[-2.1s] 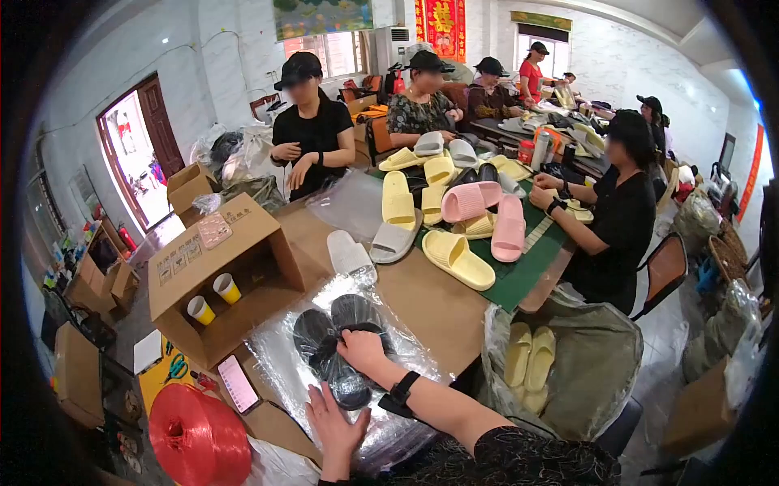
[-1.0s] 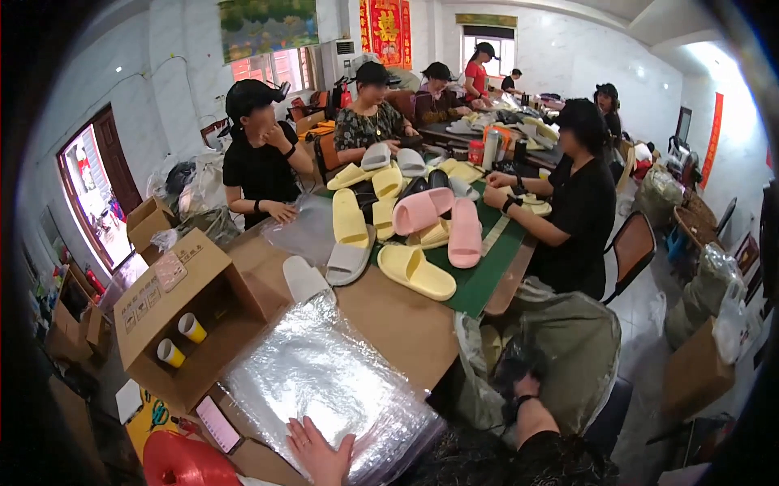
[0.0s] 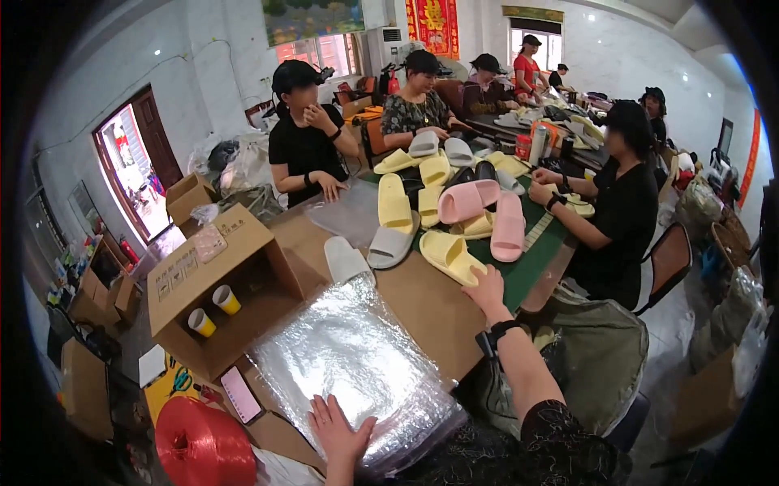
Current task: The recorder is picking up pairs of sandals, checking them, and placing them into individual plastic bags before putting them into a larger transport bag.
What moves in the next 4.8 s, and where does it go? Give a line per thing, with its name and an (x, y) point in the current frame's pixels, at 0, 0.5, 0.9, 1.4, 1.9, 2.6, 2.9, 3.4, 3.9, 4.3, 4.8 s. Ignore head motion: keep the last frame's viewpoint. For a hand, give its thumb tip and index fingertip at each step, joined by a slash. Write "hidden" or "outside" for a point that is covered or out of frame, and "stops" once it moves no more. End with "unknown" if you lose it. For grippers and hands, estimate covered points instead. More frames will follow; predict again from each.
pair of yellow sandals: (453, 258) (440, 246) (360, 341) (367, 341) (384, 335) (375, 359) (455, 350) (456, 358) (457, 360) (408, 407) (417, 408)
right hand: (462, 289)/(473, 266) (457, 294)/(466, 271) (405, 376)/(392, 355) (372, 360)/(380, 315) (380, 336)/(389, 323) (373, 361)/(387, 358) (468, 349)/(468, 348) (479, 358)/(477, 350) (475, 360)/(476, 353) (435, 415)/(423, 396) (426, 412)/(432, 401)

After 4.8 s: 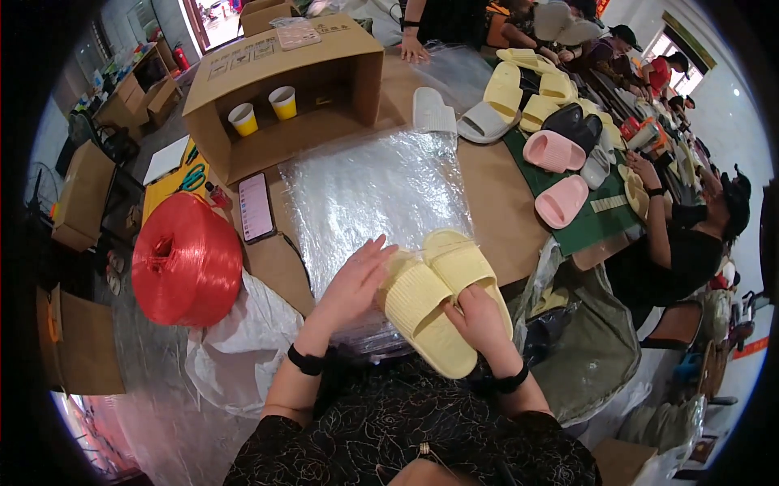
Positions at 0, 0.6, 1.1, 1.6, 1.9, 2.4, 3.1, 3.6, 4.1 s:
pair of yellow sandals: (443, 299) (391, 235) (389, 201) (389, 203) (389, 205) (396, 203) stops
clear plastic bag: (377, 225) (391, 231) (390, 225) (392, 232) (390, 227) (390, 211) stops
left hand: (386, 270)/(392, 247) (403, 314)/(429, 284) (380, 321)/(401, 288) (315, 267)/(317, 287) (333, 282)/(333, 287) (314, 266)/(322, 260) (350, 277)/(338, 238) (371, 282)/(355, 244) (369, 282)/(354, 244)
right hand: (446, 307)/(457, 299) (399, 249)/(403, 240) (383, 204)/(396, 191) (508, 280)/(502, 291) (462, 261)/(460, 270) (487, 232)/(482, 230) (433, 253)/(440, 226) (421, 260)/(455, 225) (424, 263)/(458, 227)

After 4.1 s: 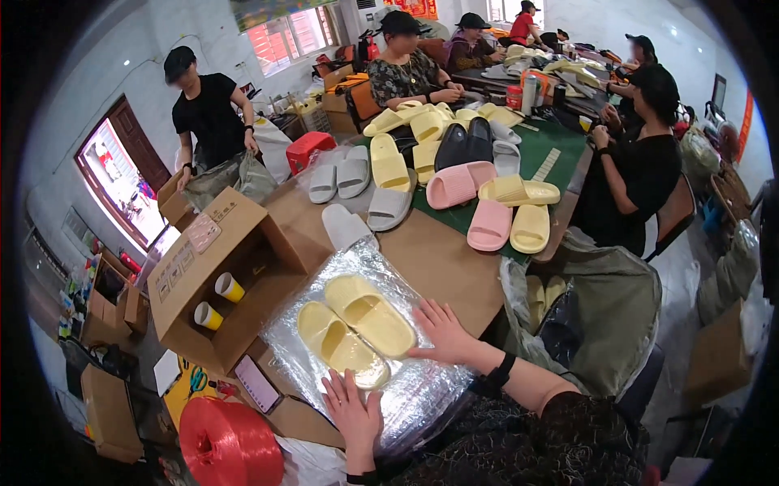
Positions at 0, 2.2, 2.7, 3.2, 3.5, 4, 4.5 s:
yellow paper cup: (208, 316) (396, 332) (574, 160) (578, 165) (573, 165) (569, 169) (571, 172)
left hand: (376, 393)/(346, 372) (409, 361)/(366, 305) (377, 394)/(336, 359) (381, 401)/(343, 370) unknown
right hand: (408, 353)/(418, 307) (407, 355)/(406, 304) (555, 171)/(570, 166) (563, 169)/(578, 174) (557, 171)/(573, 172) (554, 173)/(568, 177) (556, 178)/(571, 181)

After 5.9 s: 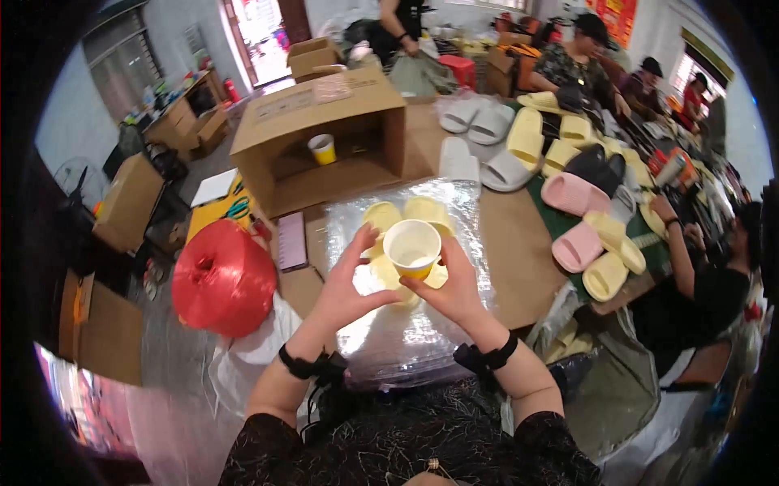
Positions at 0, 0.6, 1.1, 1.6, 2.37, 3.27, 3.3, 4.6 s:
yellow paper cup: (413, 249) (301, 177) (291, 165) stops
left hand: (396, 294)/(368, 225) (313, 177)/(290, 167) (308, 166)/(289, 157) (307, 167)/(281, 158) (397, 319)/(378, 276) (399, 319)/(375, 275) (398, 319)/(375, 276) (397, 330)/(366, 279)
right hand: (409, 278)/(430, 241) (411, 280)/(421, 257) (418, 292)/(425, 271) (416, 289)/(423, 270) outside unknown

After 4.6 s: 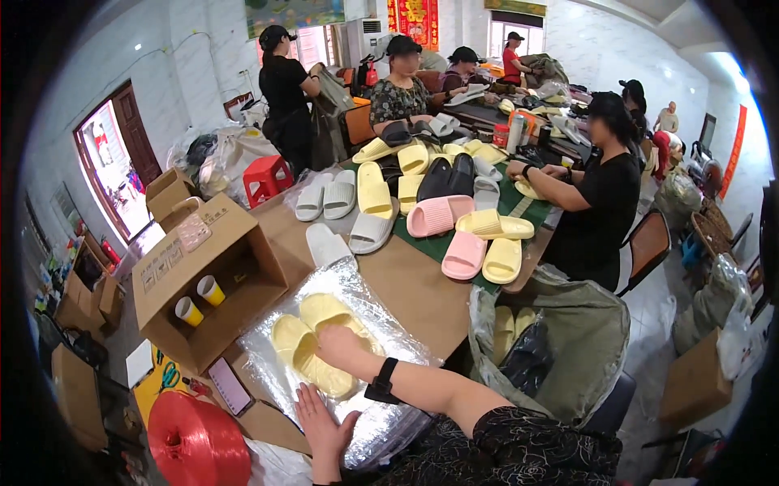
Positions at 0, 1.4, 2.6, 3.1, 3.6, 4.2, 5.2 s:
pair of yellow sandals: (321, 341) (538, 338) (529, 334) stops
clear plastic bag: (324, 343) (537, 334) (529, 334) stops
large green woven sack: (554, 346) (554, 346) (554, 346) (539, 352) (550, 350) (527, 356) (544, 342)
left hand: (361, 412)/(309, 386) (352, 413)/(309, 382) (342, 416)/(304, 386) (339, 416)/(301, 386) (333, 416)/(301, 386) (330, 417)/(299, 386) (336, 426)/(298, 393)
right hand: (316, 349)/(327, 340) (547, 334)/(556, 339) (501, 350)/(509, 338) (596, 325)/(614, 323) (619, 287)/(631, 286) (608, 334)/(605, 337) (471, 319)/(469, 316)

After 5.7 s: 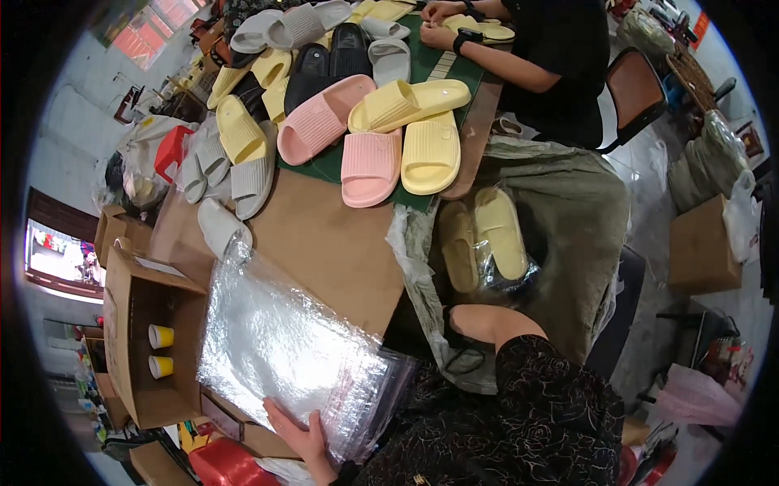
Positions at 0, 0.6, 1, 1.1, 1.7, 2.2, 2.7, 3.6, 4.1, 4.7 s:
bagged pair of black sandals: (517, 261) (517, 261) (521, 277) (518, 277) (505, 251) (505, 251) (505, 251) hidden hidden hidden
pair of yellow sandals: (500, 232) (500, 232) (500, 232) (500, 232) (494, 216) (491, 213) (489, 210) hidden hidden hidden
pink sandal: (370, 168) (370, 168) (370, 168) (370, 168) (370, 168) (370, 168) (370, 168) (370, 168) (370, 168) (324, 174)
right hand: (438, 232)/(438, 227) (444, 247)/(447, 240) (455, 247)/(460, 240) (456, 247)/(462, 241) (473, 235)/(484, 232) (455, 251)/(471, 237) (471, 266)/(478, 254) (448, 230)/(451, 226) (418, 235)/(445, 227) (318, 152)/(335, 142)

